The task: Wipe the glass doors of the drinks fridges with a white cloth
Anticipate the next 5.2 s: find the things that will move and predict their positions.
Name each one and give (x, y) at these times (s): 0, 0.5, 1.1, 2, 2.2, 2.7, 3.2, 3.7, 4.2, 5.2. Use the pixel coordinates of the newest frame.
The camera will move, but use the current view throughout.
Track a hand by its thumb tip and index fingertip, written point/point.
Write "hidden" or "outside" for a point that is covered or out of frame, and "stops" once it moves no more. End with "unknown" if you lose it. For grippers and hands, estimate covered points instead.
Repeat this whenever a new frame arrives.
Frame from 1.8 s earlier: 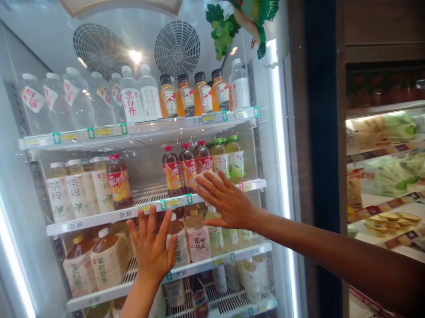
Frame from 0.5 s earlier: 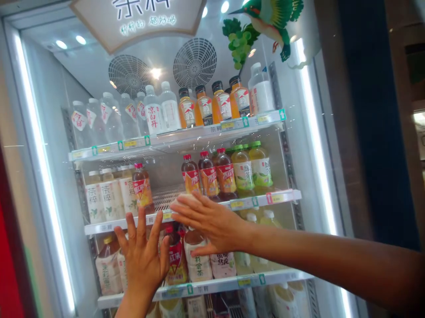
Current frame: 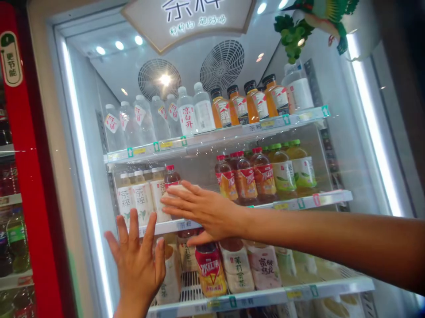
white cloth: (175, 196) (155, 154) (210, 152) (339, 152) (350, 185) (315, 240) (262, 251) (260, 269) outside outside
left hand: (160, 237)/(154, 216) (135, 227)/(123, 207) (205, 203)/(203, 176) (313, 197)/(324, 167) (305, 230)/(311, 202) (249, 263)/(248, 238) (203, 281)/(205, 260) (206, 299)/(210, 276) unknown
right hand: (184, 241)/(162, 202) (152, 205)/(139, 169) (209, 185)/(200, 141) (327, 201)/(321, 150) (321, 228)/(331, 179) (276, 260)/(293, 224) (230, 284)/(240, 244) (235, 300)/(241, 267) outside outside

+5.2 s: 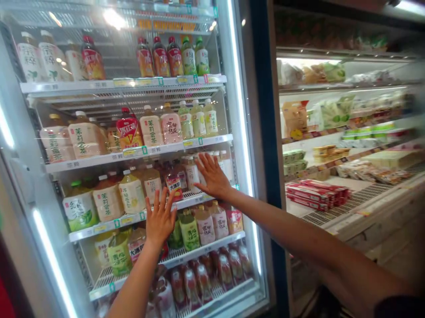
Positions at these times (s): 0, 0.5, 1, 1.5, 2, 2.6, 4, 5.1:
white cloth: (206, 164) (202, 171) (193, 215) (166, 227) (159, 193) (160, 185) (223, 202) (170, 178)
left hand: (174, 209)/(175, 192) (175, 213)/(174, 197) (174, 215)/(173, 198) (144, 214)/(142, 199) unknown
right hand: (195, 186)/(195, 165) (191, 195)/(190, 171) (192, 238)/(183, 214) (172, 254)/(158, 233) (159, 224)/(149, 196) (158, 222)/(149, 193) (218, 225)/(215, 201) (170, 209)/(162, 182)

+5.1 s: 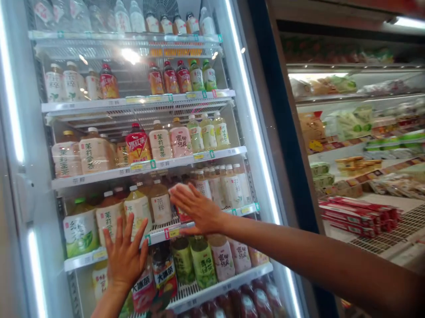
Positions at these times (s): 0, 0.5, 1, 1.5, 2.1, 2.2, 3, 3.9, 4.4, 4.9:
white cloth: (180, 193) (160, 160) (143, 154) (123, 180) (109, 173) (110, 168) (123, 249) (203, 221) (222, 212) (239, 209)
left hand: (144, 237)/(146, 221) (148, 239)/(146, 221) (145, 239)/(134, 221) (110, 238)/(94, 218) unknown
right hand: (180, 233)/(171, 198) (153, 200)/(145, 164) (142, 198)/(130, 164) (131, 223)/(111, 193) (113, 216)/(95, 182) (111, 215)/(98, 178) (140, 286)/(111, 260) (190, 241)/(194, 217) (204, 233)/(214, 207) (221, 226)/(232, 202)

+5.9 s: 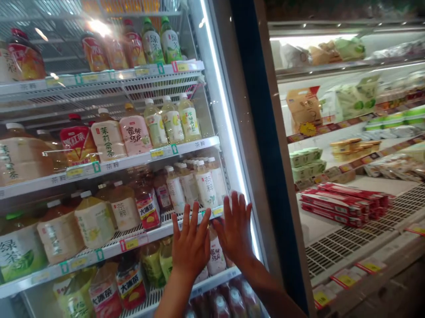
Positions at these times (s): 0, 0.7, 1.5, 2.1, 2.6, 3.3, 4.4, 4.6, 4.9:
white cloth: (235, 206) (191, 241) (100, 242) (60, 282) (49, 274) (105, 235) (234, 268) (244, 236) (250, 258)
left hand: (208, 230)/(210, 209) (117, 252)/(104, 234) (64, 285)/(36, 271) (36, 295)/(5, 282) (20, 298)/outside (75, 274)/(52, 259) (201, 280)/(201, 260) (205, 279)/(206, 260) (213, 284)/(215, 265)
right hand: (215, 223)/(226, 202) (173, 250)/(179, 229) (85, 275)/(77, 248) (48, 304)/(30, 281) (39, 300)/(18, 278) (91, 272)/(85, 243) (216, 278)/(223, 257) (223, 262)/(235, 240) (228, 274)/(240, 251)

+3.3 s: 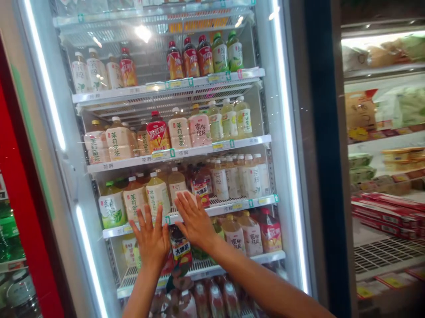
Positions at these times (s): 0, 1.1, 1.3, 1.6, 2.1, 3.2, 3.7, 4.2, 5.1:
white cloth: (185, 201) (285, 244) (294, 220) (299, 239) (280, 223) (164, 256) (161, 228) (198, 151) (215, 120)
left hand: (165, 225)/(160, 209) (256, 248)/(261, 230) (259, 249)/(265, 231) (266, 253)/(273, 235) (243, 250)/(249, 232) (151, 268)/(145, 253) (149, 256)/(144, 242) (175, 181)/(175, 161) (185, 165)/(184, 146)
right hand: (177, 225)/(176, 204) (265, 251)/(276, 233) (272, 239)/(287, 221) (276, 250)/(290, 232) (262, 243)/(274, 225) (167, 279)/(156, 256) (166, 250)/(149, 228) (194, 189)/(183, 162) (201, 157)/(201, 126)

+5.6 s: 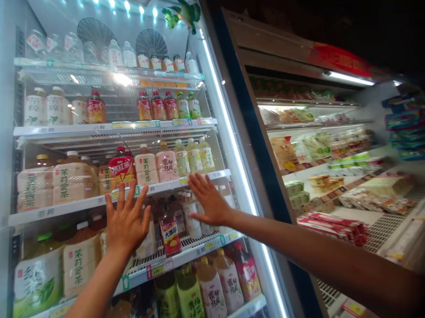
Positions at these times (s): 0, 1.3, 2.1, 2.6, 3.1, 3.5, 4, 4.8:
white cloth: (199, 184) (128, 213) (81, 194) (111, 220) (177, 217) (208, 189) (234, 162) (179, 167)
left hand: (149, 207)/(147, 186) (93, 228)/(88, 203) (56, 238)/(51, 214) (55, 240)/(46, 215) (73, 237)/(61, 213) (184, 202)/(189, 181) (204, 196)/(207, 176) (144, 243)/(150, 218)
right hand: (190, 214)/(189, 180) (136, 252)/(121, 213) (79, 247)/(66, 206) (123, 254)/(102, 217) (187, 249)/(168, 216) (207, 220)/(200, 188) (218, 193)/(225, 163) (165, 210)/(164, 172)

